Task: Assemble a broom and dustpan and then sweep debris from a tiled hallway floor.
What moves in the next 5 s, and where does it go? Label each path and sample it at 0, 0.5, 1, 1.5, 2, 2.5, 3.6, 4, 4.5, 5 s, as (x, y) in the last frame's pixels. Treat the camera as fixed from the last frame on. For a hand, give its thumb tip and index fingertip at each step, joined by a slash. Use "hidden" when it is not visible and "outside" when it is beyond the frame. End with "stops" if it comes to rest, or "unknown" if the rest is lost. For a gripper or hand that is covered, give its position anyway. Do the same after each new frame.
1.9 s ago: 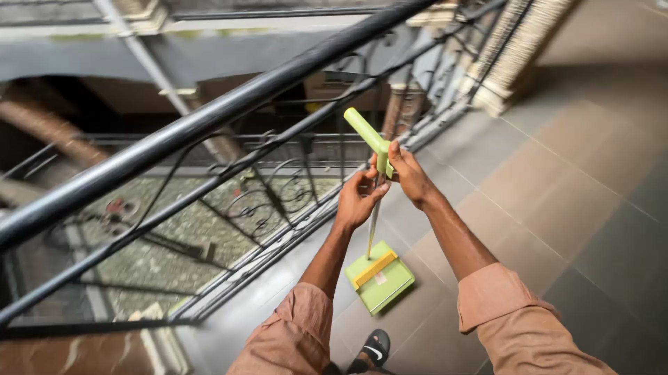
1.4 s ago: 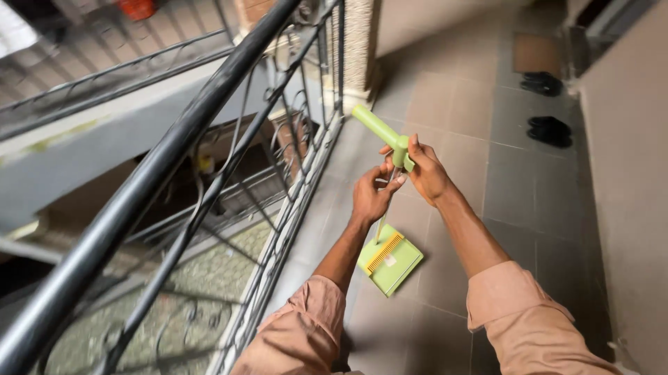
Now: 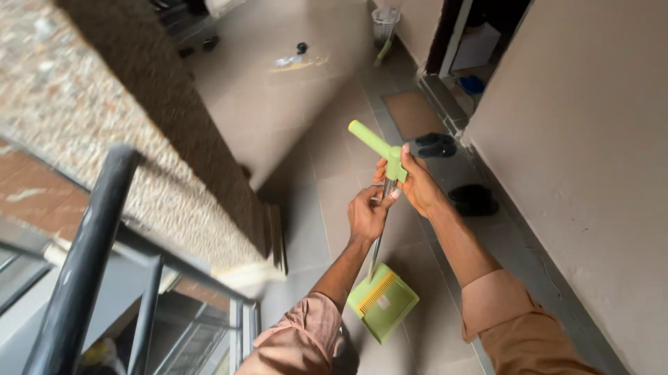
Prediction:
green long-handled dustpan: (377, 290) (364, 139) (343, 64) (342, 19) outside outside outside outside outside outside
left hand: (397, 194)/(385, 190) (382, 83)/(375, 84) (356, 22)/(351, 24) outside outside outside outside outside outside outside
right hand: (408, 146)/(381, 165) (389, 42)/(368, 59) outside/(347, 1) outside outside outside outside outside outside outside

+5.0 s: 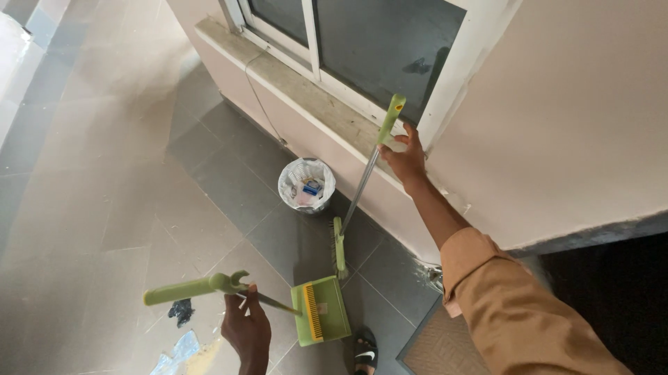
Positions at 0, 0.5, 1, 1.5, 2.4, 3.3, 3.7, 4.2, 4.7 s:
green long-handled dustpan: (310, 310) (307, 316) (299, 330) (280, 356) outside outside outside (4, 274) (6, 268)
green broom with metal handle: (366, 175) (366, 179) (359, 200) (334, 223) (259, 257) (215, 231) (204, 199) (171, 174) (211, 204)
left hand: (251, 288)/(243, 282) (246, 299)/(236, 290) (241, 314)/(233, 305) (226, 333)/(221, 327) outside outside outside outside outside
right hand: (380, 148)/(405, 124) (376, 128)/(386, 123) (353, 171)/(364, 181) (320, 206)/(314, 224) (267, 327)/(265, 308) (178, 279)/(188, 273) (159, 227)/(169, 225) (130, 180)/(141, 183) (186, 219)/(194, 217)

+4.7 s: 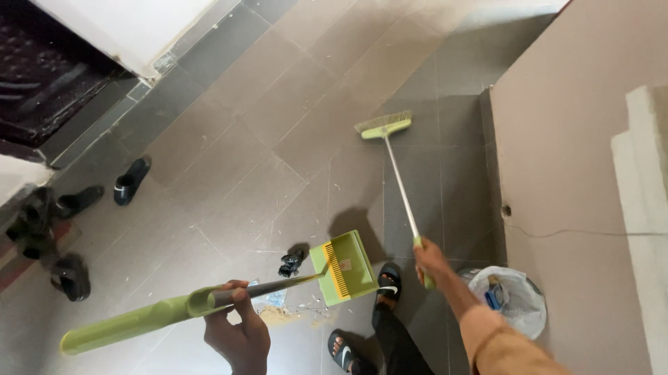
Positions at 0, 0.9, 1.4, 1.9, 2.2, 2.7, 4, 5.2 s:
green long-handled dustpan: (330, 270) (375, 277) (381, 261) (383, 283) (371, 297) (348, 302) (274, 291) (278, 227)
green broom with metal handle: (403, 192) (472, 172) (485, 208) (476, 294) (460, 219) (425, 264) (376, 237) (334, 91)
left hand: (241, 288)/(234, 286) (285, 263)/(277, 267) (288, 252)/(275, 255) (289, 267)/(275, 267) (274, 284)/(266, 283) (254, 309)/(249, 307) (182, 319)/(178, 318) (187, 341)/(187, 328)
right hand: (417, 246)/(417, 241) (482, 225)/(482, 217) (494, 268)/(490, 263) outside (474, 283)/(467, 276) (448, 341)/(450, 332) (412, 303)/(413, 295) (360, 118)/(360, 121)

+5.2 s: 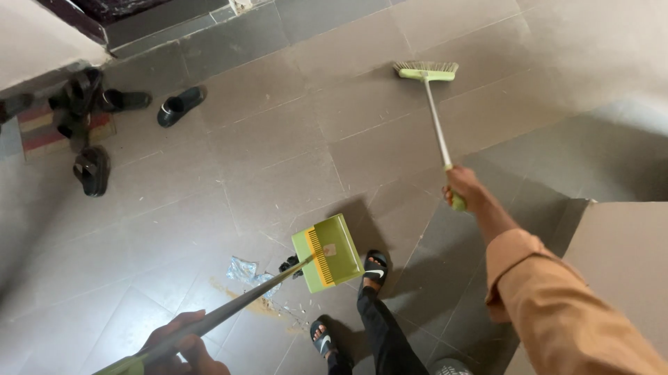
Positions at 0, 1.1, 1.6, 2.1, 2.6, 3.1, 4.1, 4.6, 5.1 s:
green long-handled dustpan: (316, 256) (279, 325) (246, 334) (226, 344) (249, 316) (251, 310) (261, 319) (253, 326) (278, 329)
green broom with metal handle: (437, 128) (368, 171) (358, 208) (356, 243) (266, 139) (325, 211) (370, 176) (387, 288) (417, 238)
left hand: (185, 342)/(188, 325) outside outside outside outside outside outside (130, 355)/(133, 342) (140, 345)/(146, 338)
right hand: (450, 173)/(446, 173) (391, 226)/(392, 216) (386, 265)/(385, 256) (394, 313)/(398, 302) (292, 168)/(295, 163) (363, 266)/(364, 253) (387, 217)/(386, 213) (413, 370)/(410, 362) (421, 317)/(427, 301)

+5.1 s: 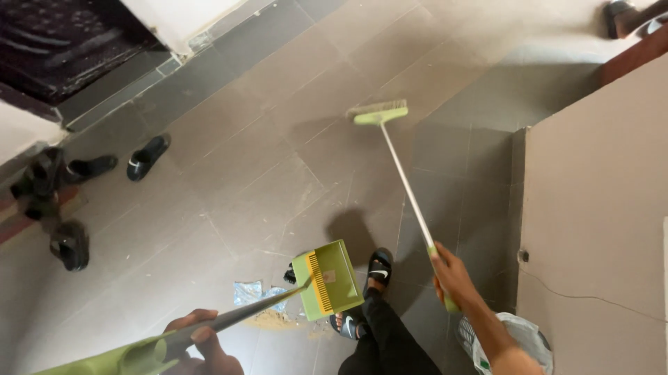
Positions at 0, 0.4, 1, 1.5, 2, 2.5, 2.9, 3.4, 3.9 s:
green long-handled dustpan: (316, 282) (328, 257) (327, 336) (284, 374) (246, 359) (236, 371) outside outside outside
green broom with metal handle: (408, 192) (426, 158) (397, 258) (386, 285) (353, 217) (363, 318) (326, 223) (359, 275) (381, 341)
left hand: (199, 322)/(200, 324) (214, 301)/(200, 297) (194, 357)/(190, 346) outside outside outside outside outside outside
right hand: (435, 255)/(436, 244) (432, 194)/(431, 189) (404, 327)/(410, 315) (403, 361)/(407, 344) (367, 260)/(366, 256) outside (351, 276)/(354, 264) (379, 338)/(381, 328) outside

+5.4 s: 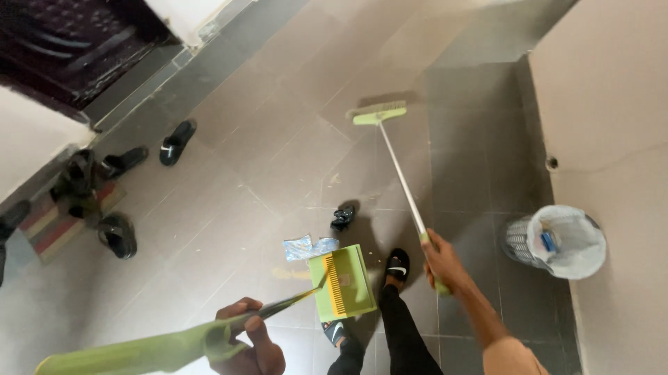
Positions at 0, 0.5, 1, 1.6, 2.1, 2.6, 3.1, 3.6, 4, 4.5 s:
green long-handled dustpan: (330, 285) (332, 279) (333, 276) (346, 284) (364, 278) (387, 270) (415, 261) (464, 195) (482, 186) (467, 203)
green broom with metal handle: (404, 185) (387, 118) (401, 184) (419, 280) (444, 190) (439, 257) (478, 251) (529, 181) (488, 235) (508, 227)
right hand: (423, 243)/(426, 232) (399, 150)/(397, 153) (420, 226)/(417, 225) (447, 357)/(447, 344) (452, 238)/(456, 232) (446, 324)/(449, 316) (486, 330)/(488, 317) (523, 224)/(523, 219) (473, 290)/(474, 284) (490, 294)/(497, 287)

